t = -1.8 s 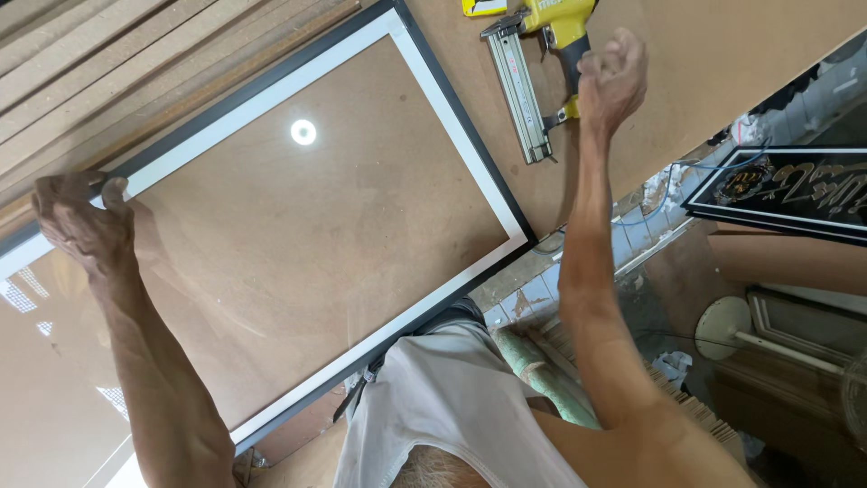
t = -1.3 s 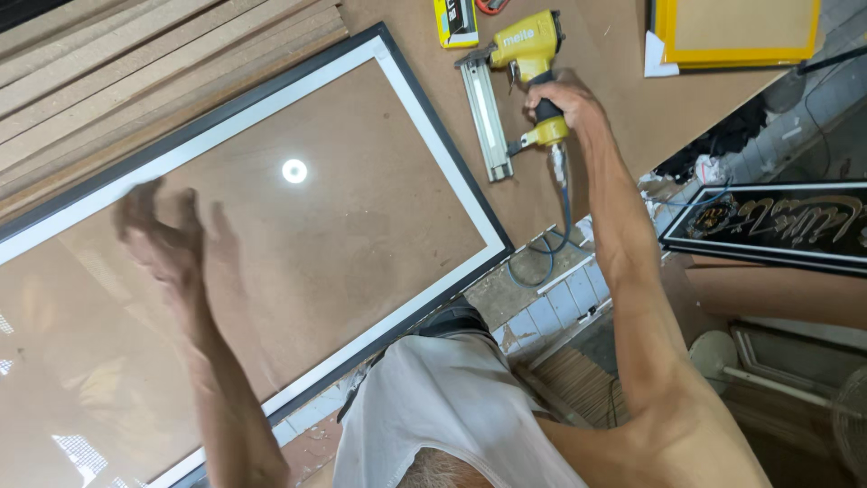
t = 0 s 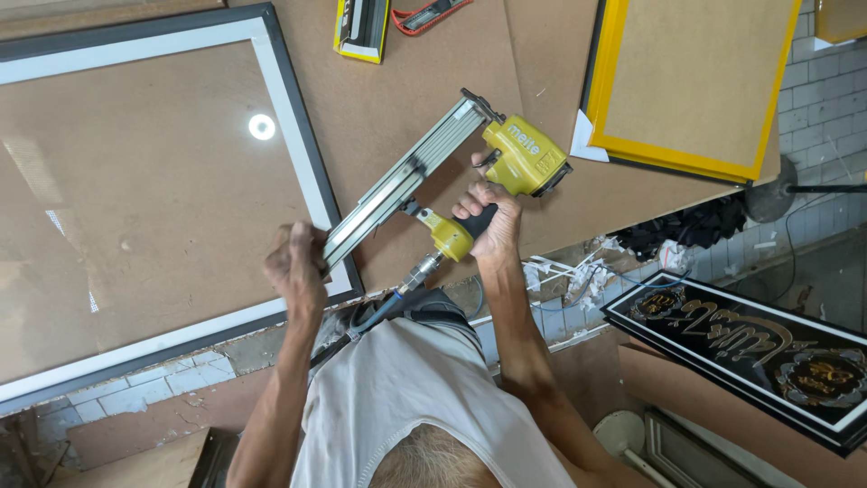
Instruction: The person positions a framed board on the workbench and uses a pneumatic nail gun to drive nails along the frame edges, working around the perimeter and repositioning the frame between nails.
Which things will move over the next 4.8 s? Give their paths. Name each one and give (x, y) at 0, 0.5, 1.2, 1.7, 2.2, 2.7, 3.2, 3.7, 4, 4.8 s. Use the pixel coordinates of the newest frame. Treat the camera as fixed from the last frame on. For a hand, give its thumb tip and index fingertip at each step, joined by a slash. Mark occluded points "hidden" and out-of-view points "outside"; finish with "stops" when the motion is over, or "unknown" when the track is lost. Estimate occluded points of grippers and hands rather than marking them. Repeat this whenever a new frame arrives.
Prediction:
yellow pneumatic nail gun: (488, 174) (477, 196) (480, 167) (507, 185) (497, 187) (490, 192) (491, 195) (493, 192) stops
yellow nail box: (362, 28) (362, 28) (362, 28) (362, 28) (367, 2) (353, 1) outside outside stops
left hand: (298, 223)/(321, 237) (440, 181)/(437, 150) (438, 141)/(427, 138) (399, 40)/(392, 47) (354, 3)/(352, 4) (358, 60)/(372, 41) outside outside (345, 39)/(340, 35) (334, 15)/outside
right hand: (487, 191)/(478, 158) (467, 222)/(460, 189) (470, 188)/(468, 161) (505, 196)/(503, 172) (499, 197)/(492, 175) (492, 204)/(486, 184) (494, 205)/(487, 185) (496, 204)/(490, 182) (498, 200)/(490, 179) (501, 193)/(495, 175)

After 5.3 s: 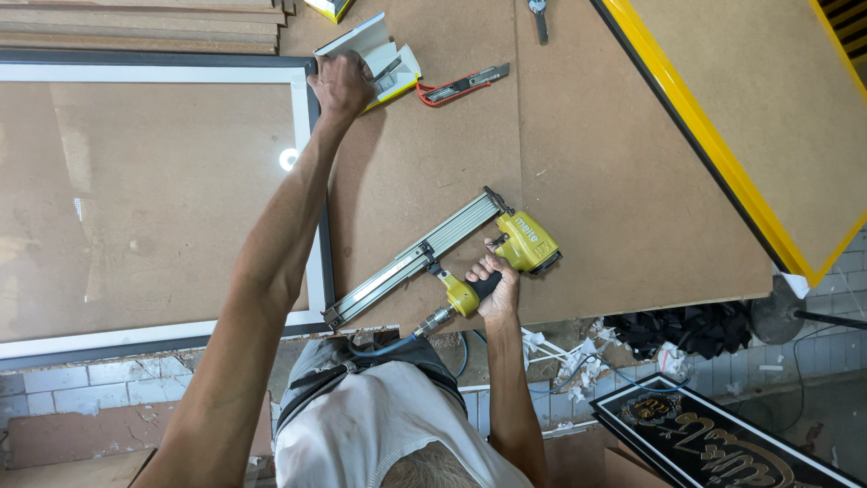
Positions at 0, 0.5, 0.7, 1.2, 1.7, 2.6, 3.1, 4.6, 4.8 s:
yellow pneumatic nail gun: (489, 255) (489, 256) (488, 255) (487, 256) (492, 259) (507, 257) (508, 256) (485, 240) (511, 197)
strip of nails: hidden hidden hidden (405, 59) (448, 179) (474, 237) hidden hidden hidden
left hand: (363, 80)/(366, 71) (362, 72)/(355, 56) (361, 77)/(359, 71) (403, 86)/(396, 76) (440, 188)/(437, 185) (471, 240)/(474, 232) (468, 240)/(467, 242) (332, 212)/(369, 208) (339, 213)/(351, 209)
right hand: (492, 261)/(490, 242) (491, 261)/(489, 241) (490, 262)/(488, 242) (490, 263)/(488, 245) (487, 269)/(484, 251) (508, 270)/(502, 250) (505, 271)/(501, 252) (484, 266)/(478, 229) (516, 216)/(503, 187)

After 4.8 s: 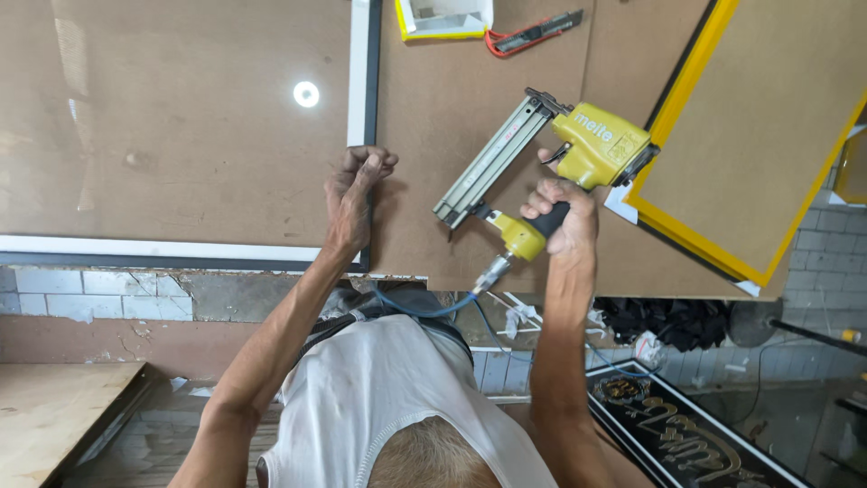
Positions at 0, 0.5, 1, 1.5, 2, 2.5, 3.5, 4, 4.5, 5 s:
yellow pneumatic nail gun: (558, 168) (549, 116) (547, 123) (543, 134) (566, 138) (558, 171) (535, 156) (523, 163) (519, 187) (523, 182)
left hand: (374, 158)/(384, 156) (230, 156)/(229, 153) outside outside outside outside outside outside outside outside
right hand: (555, 189)/(545, 155) (550, 134)/(561, 119) (466, 208)/(476, 192) (572, 152)/(562, 137) (616, 155)/(583, 147) (604, 153)/(608, 158) (536, 130)/(573, 136) (526, 157)/(559, 154) (518, 176)/(536, 177) (518, 171)/(536, 173)

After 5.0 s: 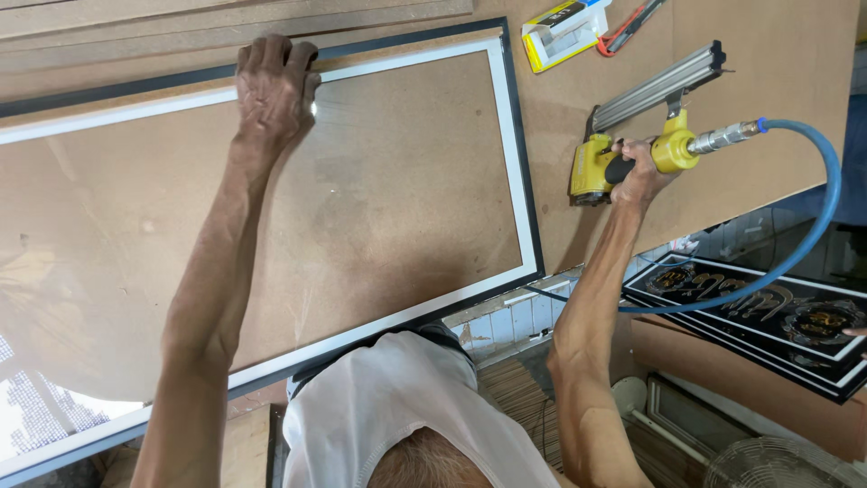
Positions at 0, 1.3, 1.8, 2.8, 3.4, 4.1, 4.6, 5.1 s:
yellow pneumatic nail gun: (634, 146) (557, 116) (516, 102) (511, 102) (416, 122) (388, 119) (360, 144) (217, 161)
long wooden strip: (176, 92) (208, 96) (187, 106) (196, 104) (118, 112) (192, 98) (136, 102) (65, 119)
left hand: (310, 72)/(303, 61) (387, 56)/(390, 48) (384, 68)/(391, 61) (383, 69)/(393, 62) (270, 83)/(264, 87) (293, 76)/(291, 65) (252, 75)/(251, 68) (85, 107)/(94, 99)
right hand: (635, 140)/(651, 137) (556, 131)/(562, 126) (519, 115)/(525, 112) (518, 108)/(527, 106) (415, 134)/(425, 126) (391, 131)/(398, 118) (352, 158)/(360, 147) (199, 176)/(207, 161)

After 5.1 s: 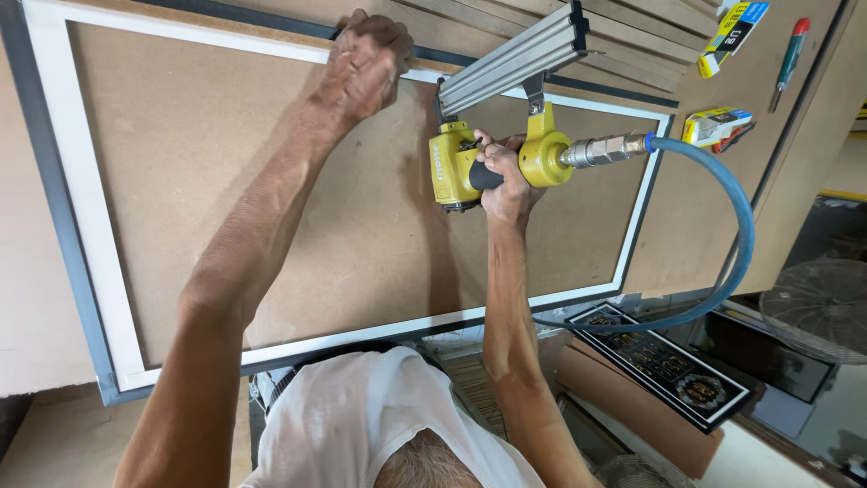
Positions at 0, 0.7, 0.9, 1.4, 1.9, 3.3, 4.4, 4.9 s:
yellow pneumatic nail gun: (493, 141) (497, 142) (494, 133) (455, 136) (318, 113) (650, 298) (679, 236) (672, 234)
long wooden strip: (406, 62) (452, 65) (452, 65) (452, 65) (452, 65) (413, 55) (462, 47) (462, 47)
large black picture frame with white border: (386, 197) (386, 197) (386, 197) (386, 197) (386, 197) (377, 191) (404, 181) (404, 181)
left hand: (391, 49)/(405, 47) (407, 57)/(416, 53) (421, 54)/(420, 45) (162, 15)/outside (224, 29)/(215, 3) (480, 86)/(481, 60) (480, 79)/(467, 64) (528, 61)/(517, 76)
right hand: (497, 153)/(509, 144) (509, 158)/(525, 146) (504, 149)/(519, 136) (460, 150)/(473, 140) (331, 133)/(344, 119) (654, 319)/(659, 325) (692, 254)/(696, 257) (685, 251)/(689, 255)

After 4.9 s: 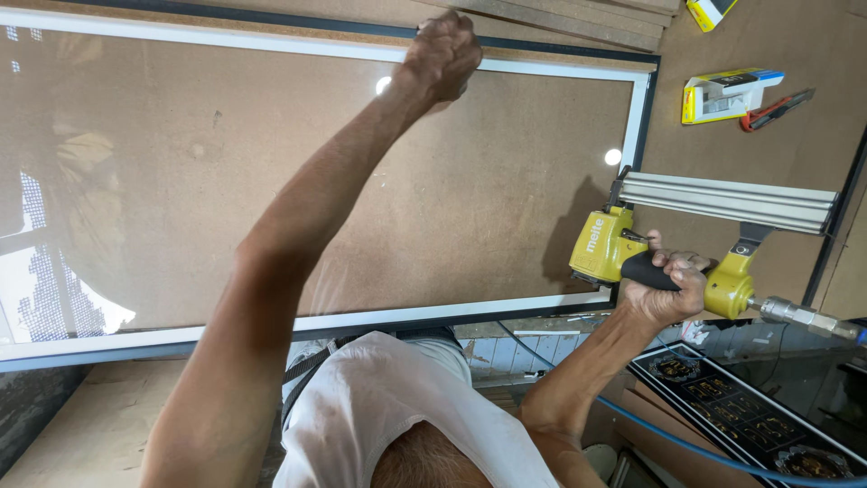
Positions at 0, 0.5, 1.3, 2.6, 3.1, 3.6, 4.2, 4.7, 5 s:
yellow pneumatic nail gun: (664, 247) (668, 232) (663, 250) (673, 179) (627, 161) (557, 137) (596, 152) (527, 164) (333, 70)
short wooden strip: hidden hidden hidden hidden hidden outside outside (1, 119) outside
left hand: (455, 43)/(438, 60) (483, 61)/(488, 43) (482, 60)/(472, 75) (419, 37)/(413, 23) unknown
right hand: (682, 270)/(688, 276) (694, 252)/(695, 255) (679, 279)/(689, 281) (716, 191)/(714, 200) (663, 173)/(672, 172) (600, 162)/(611, 151) (628, 175)/(639, 163) (556, 190)/(563, 169) (368, 98)/(359, 71)

